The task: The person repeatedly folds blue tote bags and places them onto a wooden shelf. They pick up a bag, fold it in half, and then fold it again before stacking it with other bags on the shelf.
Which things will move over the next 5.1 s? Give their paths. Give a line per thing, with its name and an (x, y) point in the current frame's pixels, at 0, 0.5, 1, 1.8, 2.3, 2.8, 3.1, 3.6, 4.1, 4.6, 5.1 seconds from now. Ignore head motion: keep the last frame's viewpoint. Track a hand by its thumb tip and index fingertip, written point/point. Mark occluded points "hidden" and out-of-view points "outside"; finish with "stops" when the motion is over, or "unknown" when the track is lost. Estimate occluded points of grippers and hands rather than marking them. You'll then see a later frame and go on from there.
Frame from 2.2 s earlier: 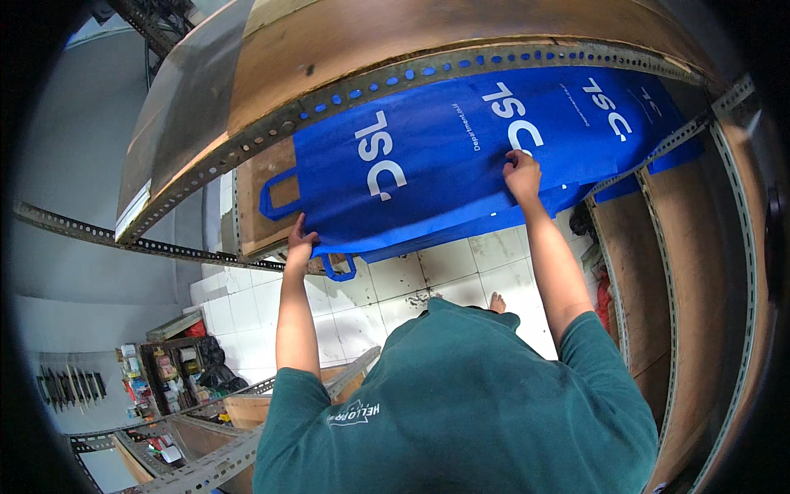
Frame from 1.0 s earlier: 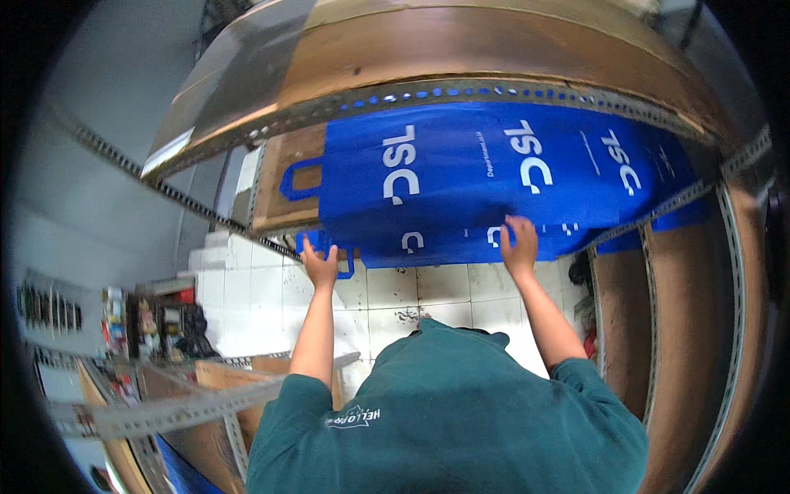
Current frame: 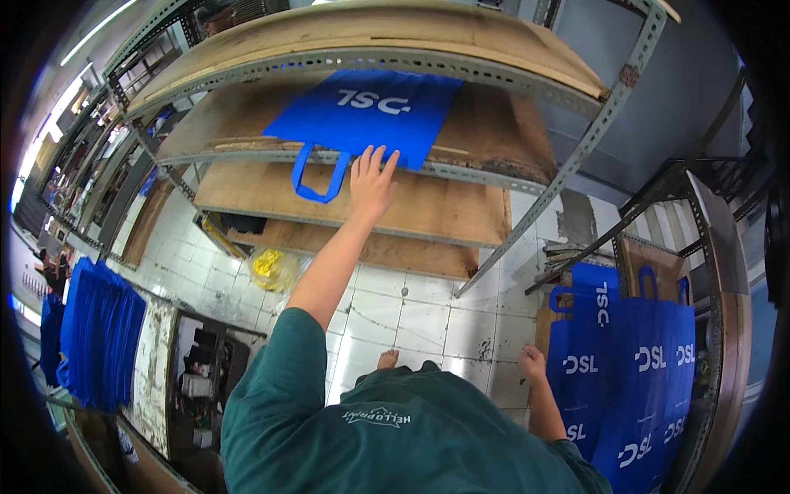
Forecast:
blue DSL tote bag: (368, 109) (369, 136) (410, 193) (510, 343) (631, 358) (665, 296) (661, 277) (655, 284) stops
left hand: (395, 181)/(397, 154) (383, 206)/(395, 191) (292, 245)/(326, 253) (445, 316)/(457, 269) (605, 308)/(613, 281) (647, 233)/(655, 224) (659, 231)/(669, 210) (631, 282)/(636, 262) (631, 278)/(638, 259) (542, 326)/(551, 317) (448, 296)/(446, 284)
right hand: (521, 354)/(523, 348) (437, 180)/(429, 181) (491, 252)/(503, 217) (539, 404)/(555, 362) (618, 444)/(648, 422) (661, 359)/(682, 358) (656, 327)/(672, 328) (649, 338)/(652, 340) (655, 332)/(662, 333) (573, 356)/(579, 350) (476, 440)/(479, 434)

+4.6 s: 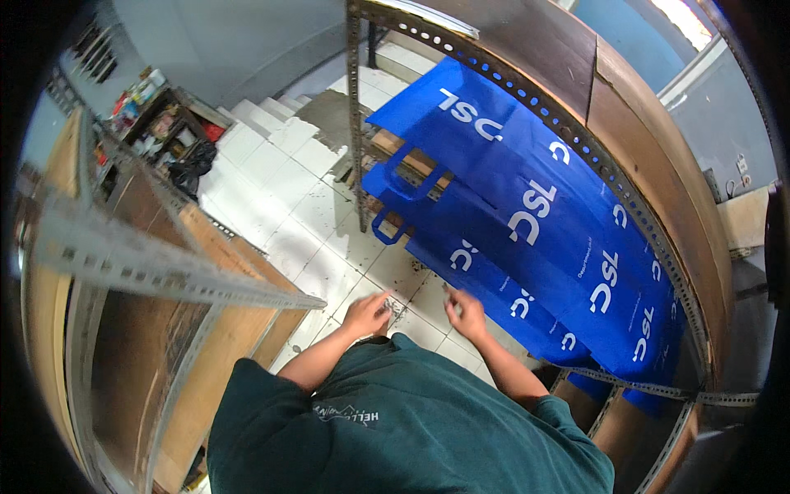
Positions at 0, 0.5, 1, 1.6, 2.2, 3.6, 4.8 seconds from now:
blue DSL tote bag: hidden (108, 349) (108, 349) (119, 360) (161, 446) (366, 481) (708, 254)
left hand: (390, 314)/(389, 293) (304, 387)/(291, 380) (167, 428)/(184, 398) (158, 387)/(159, 380) outside outside (590, 399)/(604, 380)
right hand: (448, 304)/(448, 291) (463, 407)/(460, 397) (392, 357)/(392, 348) (336, 419)/(331, 407) (200, 435)/(197, 395) (429, 439)/(407, 385) unknown

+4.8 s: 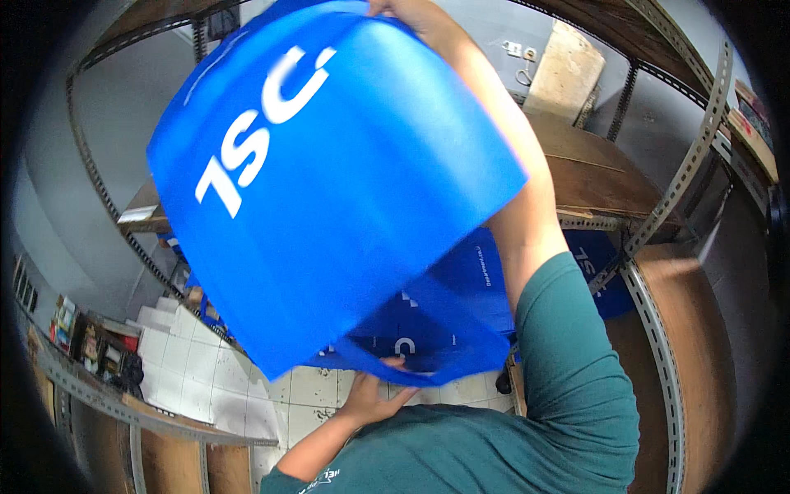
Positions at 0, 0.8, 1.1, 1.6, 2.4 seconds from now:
blue DSL tote bag: (323, 179) (551, 102) (566, 133) (574, 140) (574, 137)
left hand: (413, 388)/(399, 363) (489, 284)/(480, 266) (487, 236)/(475, 217) (479, 229)/(448, 200) (478, 232)/(454, 196)
right hand: (377, 18)/(364, 11) (598, 116)/(598, 115) (601, 140)/(608, 145) (606, 156)/(614, 161) (607, 150)/(613, 154)

